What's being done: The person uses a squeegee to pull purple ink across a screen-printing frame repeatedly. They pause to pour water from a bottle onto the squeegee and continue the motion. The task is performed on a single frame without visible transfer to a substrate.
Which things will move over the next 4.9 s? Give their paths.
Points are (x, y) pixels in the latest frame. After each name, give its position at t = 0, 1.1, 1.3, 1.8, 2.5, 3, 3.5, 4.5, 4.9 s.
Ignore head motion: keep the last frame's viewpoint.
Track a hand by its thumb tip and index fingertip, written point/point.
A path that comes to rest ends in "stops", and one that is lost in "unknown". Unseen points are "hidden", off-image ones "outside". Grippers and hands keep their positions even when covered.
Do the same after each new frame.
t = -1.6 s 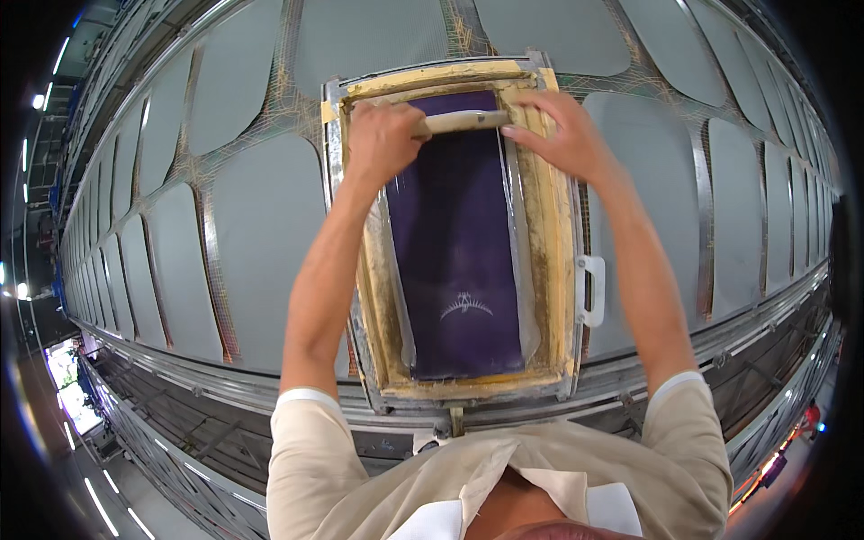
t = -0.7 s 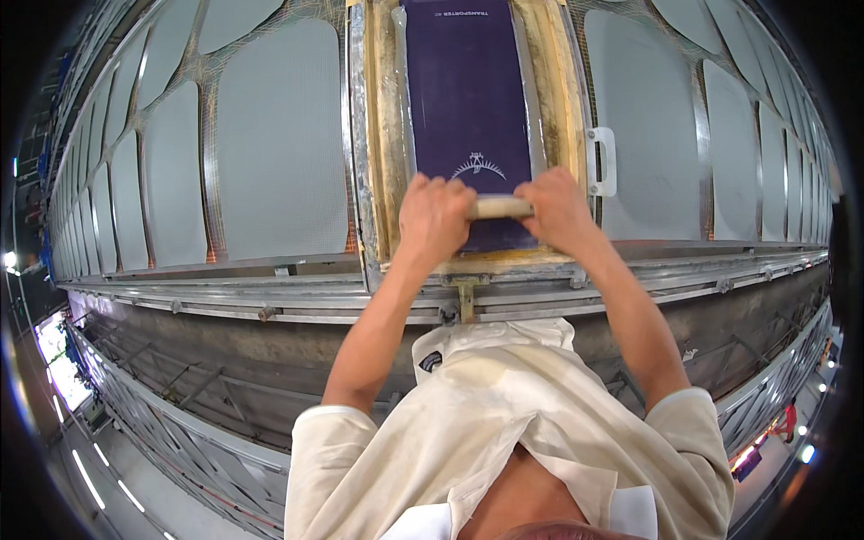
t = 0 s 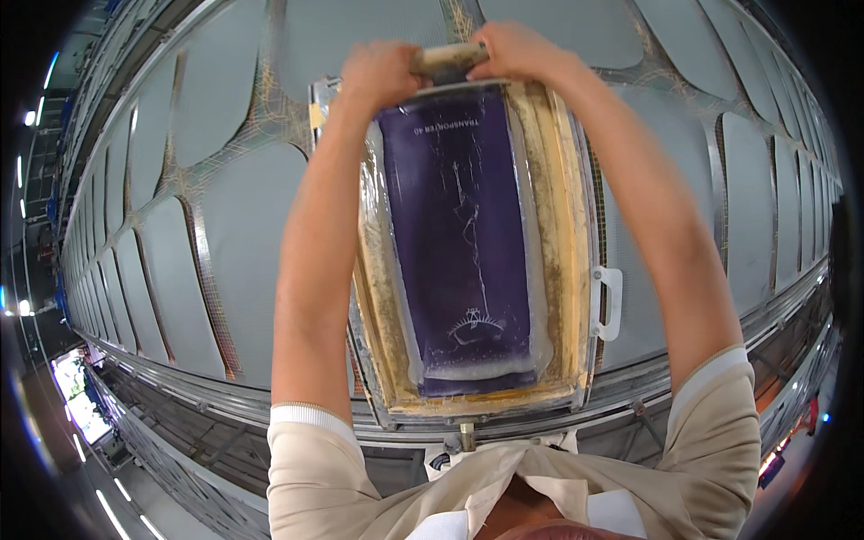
wooden-handled squeegee: (445, 61) (492, 366) (483, 389) (313, 399) (262, 184) (257, 150) (304, 371) (266, 233) (299, 370)
screen-printing frame with purple mesh: (459, 236) (465, 239) (454, 255) (267, 280) (283, 271) stops
left hand: (428, 82)/(415, 62) (453, 372)/(462, 361) (447, 392)/(453, 385) (297, 400)/(294, 396) (239, 198)/(238, 187) (248, 169)/(242, 152) (290, 374)/(285, 368) (254, 251)/(247, 238) (286, 371)/(282, 365)
right hand: (472, 79)/(481, 57) (605, 220)/(610, 218) (615, 226)/(620, 237) (378, 255)/(394, 262) (287, 203)/(307, 172) (273, 161)/(281, 140) (323, 377)/(322, 367) (286, 242)/(289, 224) (309, 356)/(320, 336)

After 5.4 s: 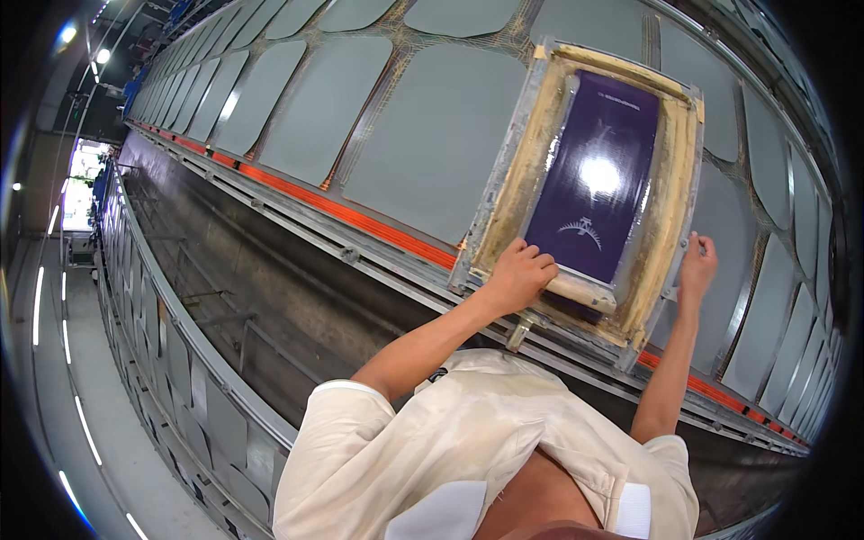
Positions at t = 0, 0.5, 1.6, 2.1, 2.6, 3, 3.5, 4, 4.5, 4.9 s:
wooden-handled squeegee: (568, 286) (412, 231) (482, 79) (409, 196) (454, 182) (394, 151) (427, 159) (425, 90) (423, 44) (476, 78)
screen-printing frame with purple mesh: (590, 186) (454, 123) (461, 134) stops
left hand: (533, 280)/(547, 269) (388, 234)/(399, 217) (467, 89)/(465, 75) (390, 181)/(411, 180) (449, 165)/(465, 175) (382, 170)/(375, 162) (414, 177)/(402, 171) (420, 109)/(411, 103) (424, 55)/(415, 50) (454, 73)/(459, 68)
right hand: (687, 231)/(684, 240) (554, 163)/(557, 171) (602, 362)/(619, 378) (603, 346)/(620, 367) (604, 343)/(621, 361) (605, 341)/(619, 357) (605, 341)/(618, 357) (602, 346)/(617, 363) (604, 352)/(617, 371) (531, 87)/(553, 75)

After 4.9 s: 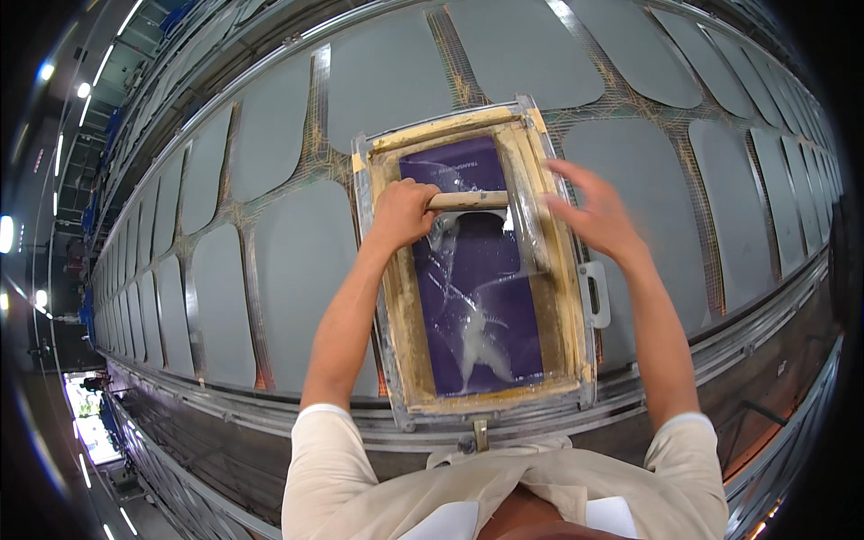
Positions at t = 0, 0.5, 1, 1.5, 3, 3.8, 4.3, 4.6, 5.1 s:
wooden-handled squeegee: (462, 201) (450, 126) (483, 292) (491, 305) (499, 358) (329, 402) (316, 317) (305, 217) (303, 202)
screen-printing frame with purple mesh: (470, 263) (470, 263) (470, 263) (470, 263) (475, 261) (311, 297) (324, 289) stops
left hand: (435, 209)/(436, 199) (437, 143)/(429, 132) (457, 305)/(457, 297) (468, 316)/(464, 307) (468, 366)/(472, 356) (310, 410)/(311, 400) (296, 325)/(298, 312) (284, 228)/(284, 217) (293, 218)/(288, 208)
right hand: (554, 199)/(559, 164) (474, 140)/(479, 124) (512, 292)/(513, 281) (521, 310)/(526, 298) (599, 229)/(603, 239) (413, 267)/(422, 270) (418, 279)/(430, 279) (319, 220)/(330, 195) (319, 210)/(327, 195)

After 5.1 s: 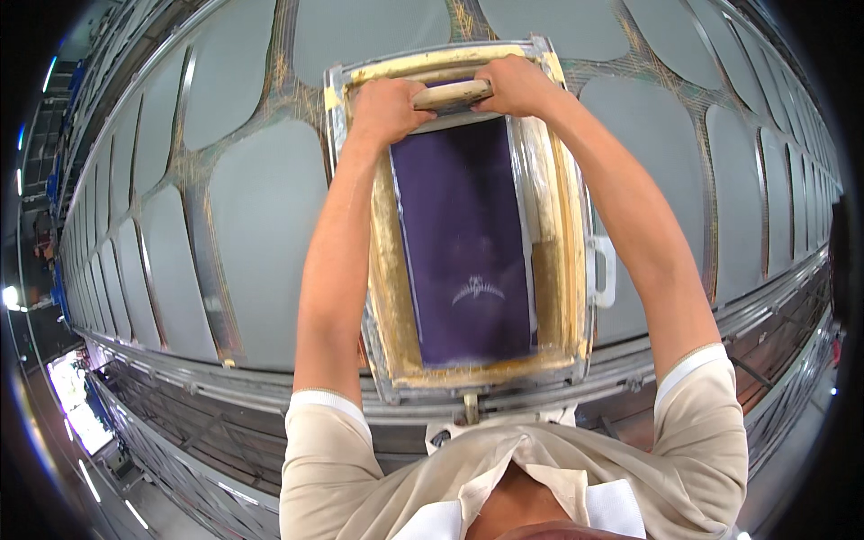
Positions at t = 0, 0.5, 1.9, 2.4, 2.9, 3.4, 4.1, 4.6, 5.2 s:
wooden-handled squeegee: (451, 96) (487, 339) (490, 332) (492, 338) (332, 367) (310, 357) (267, 111) (292, 272) (272, 182)
screen-printing frame with purple mesh: (462, 220) (462, 220) (462, 220) (467, 216) (308, 233) (301, 233) (306, 241) stops
left hand: (431, 116)/(419, 100) (458, 345)/(461, 337) (462, 338)/(464, 329) (456, 350)/(459, 341) (309, 377)/(308, 371) (289, 356)/(289, 352) (251, 135)/(244, 124) (271, 282)/(266, 275) (254, 202)/(246, 192)
right hand: (478, 110)/(488, 94) (515, 337)/(518, 325) (512, 335)/(518, 311) (609, 202)/(612, 202) (436, 214)/(444, 217) (408, 225)/(421, 225) (285, 121)/(293, 97) (320, 278)/(317, 263) (295, 191)/(301, 168)

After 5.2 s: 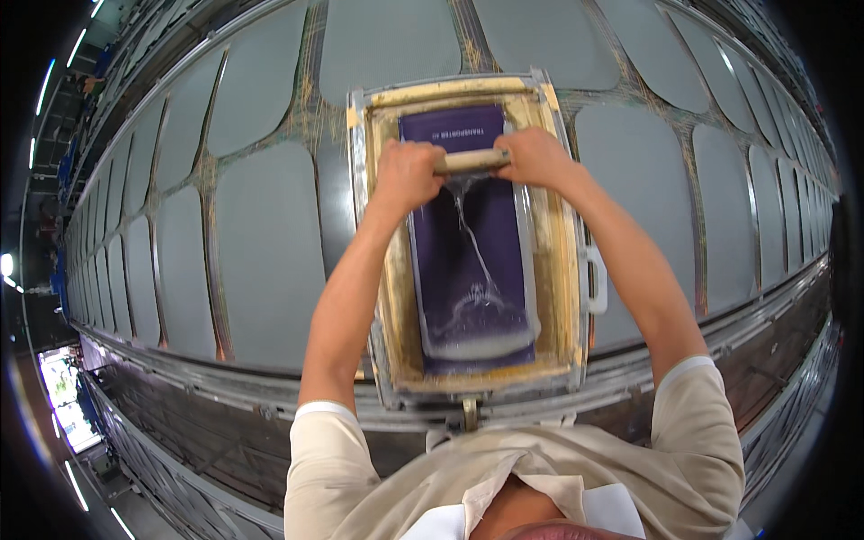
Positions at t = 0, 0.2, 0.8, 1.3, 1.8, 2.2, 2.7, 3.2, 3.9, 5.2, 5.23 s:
wooden-handled squeegee: (471, 162) (455, 92) (483, 248) (497, 339) (419, 350) (295, 379) (276, 289) (269, 147) (290, 336) (282, 319) (285, 332)
screen-printing frame with purple mesh: (466, 236) (466, 236) (466, 236) (473, 225) (399, 229) (279, 255) (290, 257) stops
left hand: (442, 179)/(436, 166) (434, 112)/(425, 95) (456, 262)/(453, 253) (459, 348)/(464, 335) (389, 362)/(391, 351) (279, 385)/(276, 375) (257, 294)/(259, 283) (253, 165)/(252, 153) (272, 336)/(270, 332) (265, 320)/(264, 315) (266, 332)/(266, 327)
right hand: (496, 176)/(503, 156) (480, 106)/(486, 87) (507, 257)/(514, 239) (594, 222)/(605, 211) (535, 216)/(539, 221) (371, 239)/(384, 242) (373, 251)/(386, 252) (285, 155)/(294, 133) (311, 338)/(311, 324) (303, 324)/(306, 308) (305, 338)/(307, 323)

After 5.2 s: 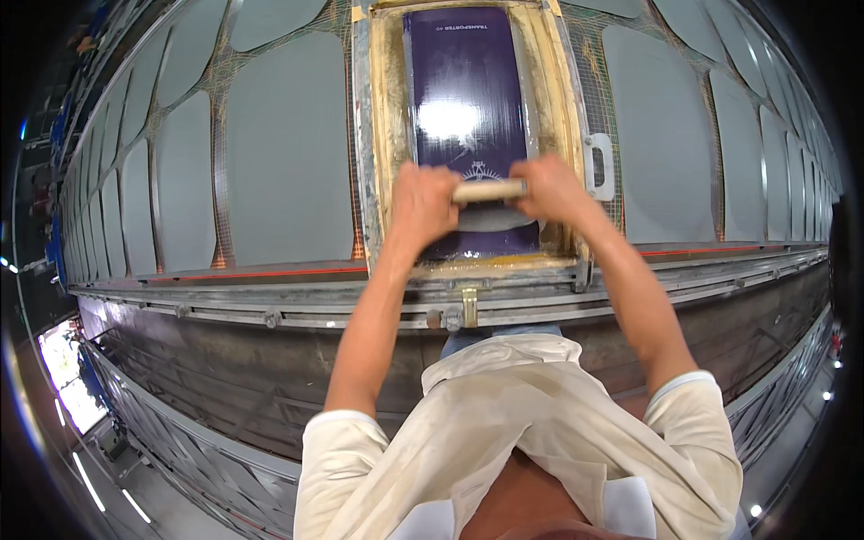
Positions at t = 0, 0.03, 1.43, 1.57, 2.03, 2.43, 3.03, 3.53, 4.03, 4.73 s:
wooden-handled squeegee: (483, 192) (487, 209) (299, 279) (302, 249) (290, 54) (289, 59) (298, 230) (291, 31) (294, 148) (303, 254)
screen-printing frame with purple mesh: (470, 128) (470, 128) (298, 153) (308, 147) (305, 153) stops
left hand: (454, 195)/(458, 187) (455, 210)/(460, 203) (280, 293)/(282, 273) (279, 263)/(281, 243) (268, 70)/(269, 58) (275, 78)/(275, 64) (278, 234)/(278, 224) (277, 50)/(278, 35) (275, 161)/(273, 151) (282, 263)/(282, 255)
right hand: (513, 199)/(517, 180) (514, 215)/(518, 197) (397, 126)/(411, 128) (404, 131)/(417, 133) (310, 53)/(326, 27) (308, 65)/(317, 53) (324, 231)/(326, 218) (310, 38)/(317, 24) (317, 153)/(322, 139) (419, 122)/(433, 128)

